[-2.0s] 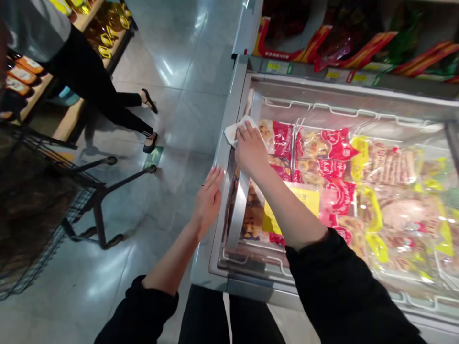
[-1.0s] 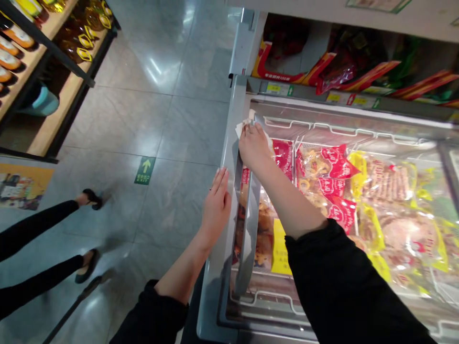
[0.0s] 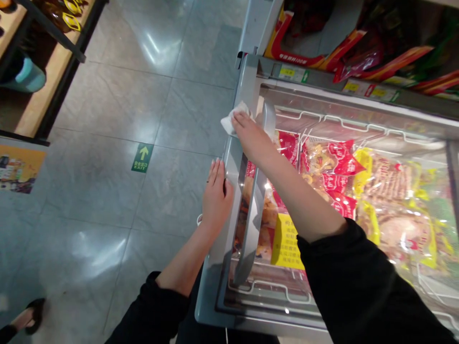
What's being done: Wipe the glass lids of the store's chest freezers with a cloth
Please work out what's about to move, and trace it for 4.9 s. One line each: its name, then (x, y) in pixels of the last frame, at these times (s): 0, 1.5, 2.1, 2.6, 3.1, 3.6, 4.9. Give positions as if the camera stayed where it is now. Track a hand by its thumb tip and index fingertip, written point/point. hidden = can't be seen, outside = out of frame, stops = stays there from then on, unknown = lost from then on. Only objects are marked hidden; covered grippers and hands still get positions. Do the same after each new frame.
white wiping cloth: (235, 119) (225, 197) (221, 208) (219, 228) (218, 239) (219, 255) (219, 292)
left hand: (224, 181)/(224, 159) (218, 225)/(217, 209) (212, 243)/(214, 226) (205, 259)/(210, 237) (204, 279)/(206, 253) (201, 280)/(207, 253) (198, 280)/(206, 254)
right hand: (238, 131)/(225, 119) (230, 211)/(211, 201) (225, 224)/(208, 210) (221, 248)/(206, 230) (218, 255)/(202, 241) (220, 272)/(207, 258) (218, 310)/(205, 298)

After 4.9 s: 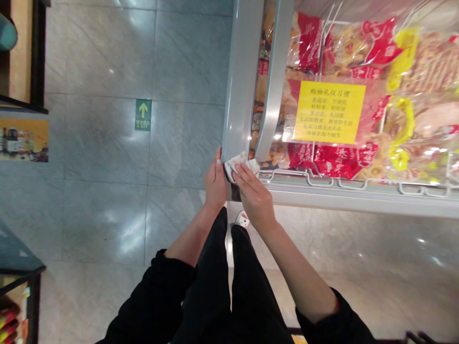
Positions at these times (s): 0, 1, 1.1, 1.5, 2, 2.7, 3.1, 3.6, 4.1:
white wiping cloth: (240, 166) (248, 175) (249, 177) (242, 181) (261, 182) (267, 160) (262, 143) (264, 118) (268, 97)
left hand: (217, 159)/(221, 148) (217, 157)/(220, 149) (216, 157)/(219, 148) (215, 156)/(220, 151) (217, 159)/(218, 151) (224, 138)/(221, 131) stops
right hand: (240, 184)/(227, 171) (251, 190)/(235, 178) (248, 195)/(233, 184) (240, 202)/(225, 194) (267, 200)/(250, 191) (272, 179)/(259, 159) (265, 163)/(253, 139) (266, 139)/(256, 108) (269, 117)/(258, 87)

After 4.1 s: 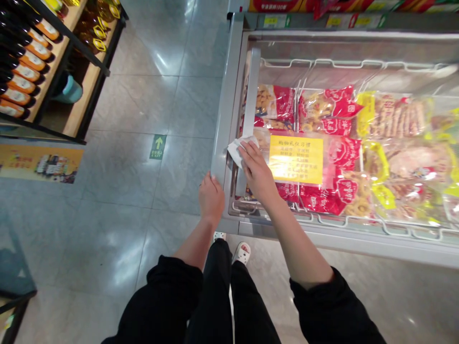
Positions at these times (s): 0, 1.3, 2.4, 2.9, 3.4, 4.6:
white wiping cloth: (242, 149) (248, 116) (247, 162) (246, 183) (251, 205) (260, 188)
left hand: (211, 178)/(212, 171) (223, 135)/(227, 115) (220, 135)/(227, 114) (219, 164)/(229, 145) (225, 195)/(226, 175) (235, 193)/(240, 173)
right hand: (245, 162)/(234, 143) (245, 129)/(238, 111) (230, 176)/(225, 169) (231, 198)/(220, 186) (250, 223)/(237, 206) (246, 211)/(248, 189)

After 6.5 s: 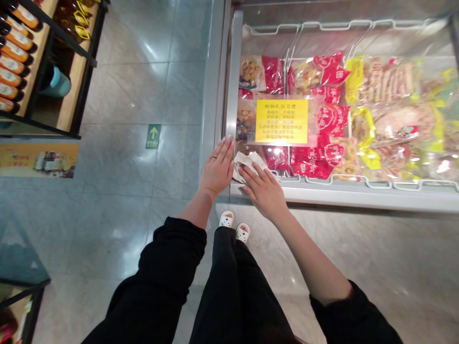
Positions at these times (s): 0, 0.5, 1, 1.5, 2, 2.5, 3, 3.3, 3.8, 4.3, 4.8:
white wiping cloth: (247, 164) (249, 163) (250, 167) (262, 168) (271, 170) (271, 166) (271, 163) (291, 160) (293, 167) (317, 169) (281, 175)
left hand: (231, 162)/(235, 141) (230, 163)/(236, 141) (231, 163)/(236, 141) (236, 166)/(244, 147) (254, 169)/(260, 151) (256, 170)/(258, 151) (256, 171)/(257, 150) (256, 172)/(257, 151) (255, 171)/(256, 150) (254, 170)/(258, 149) (264, 164)/(273, 142)
right hand: (242, 186)/(237, 169) (243, 183)/(238, 166) (245, 188)/(241, 170) (257, 189)/(255, 170) (270, 192)/(261, 177) (272, 181)/(259, 175) (274, 171)/(262, 168) (293, 166)/(283, 163) (292, 173)/(290, 175) (313, 178)/(309, 171) (285, 182)/(275, 182)

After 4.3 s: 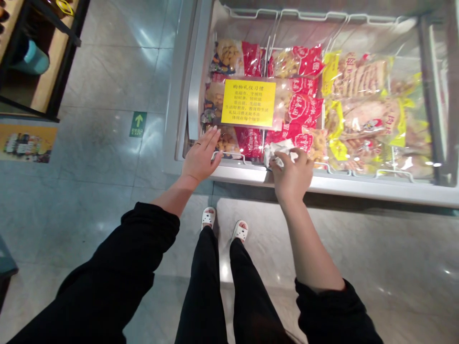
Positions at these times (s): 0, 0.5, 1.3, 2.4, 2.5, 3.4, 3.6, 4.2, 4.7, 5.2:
white wiping cloth: (280, 154) (245, 158) (265, 141) (273, 138) (257, 141) (276, 154) (269, 144) (274, 144) (285, 147) (288, 150)
left hand: (218, 152)/(222, 130) (228, 145)/(235, 123) (229, 143)/(232, 123) (232, 147)/(237, 129) (232, 147)/(237, 129) (231, 147)/(238, 128) (230, 147)/(237, 127) (229, 147)/(235, 128) (232, 148)/(238, 128) (234, 148)/(242, 128)
right hand: (276, 162)/(273, 156) (248, 165)/(238, 165) (264, 150)/(256, 146) (278, 151)/(265, 145) (265, 152)/(251, 148) (281, 166)/(268, 163) (275, 156)/(261, 151) (280, 156)/(266, 150) (289, 160)/(276, 155) (293, 162)/(280, 159)

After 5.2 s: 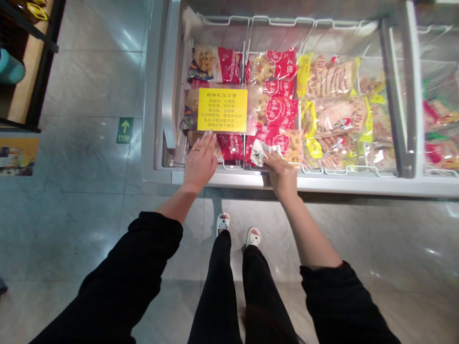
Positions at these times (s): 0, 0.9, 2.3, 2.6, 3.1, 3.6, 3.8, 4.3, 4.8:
white wiping cloth: (264, 153) (265, 156) (278, 156) (268, 160) (271, 153) (278, 149) (275, 161) (273, 160) (277, 152)
left hand: (212, 155)/(218, 135) (246, 158)/(253, 136) (254, 161)/(253, 143) (253, 161)/(253, 142) (254, 161)/(252, 142) (254, 161)/(253, 142) (254, 161)/(254, 142) (255, 161)/(255, 143) (257, 163)/(258, 144)
right hand: (270, 164)/(258, 161) (270, 166)/(257, 164) (283, 168)/(271, 167) (264, 173)/(253, 170) (271, 166)/(260, 161) (280, 162)/(268, 156) (280, 174)/(268, 172) (278, 171)/(265, 168) (278, 165)/(266, 159)

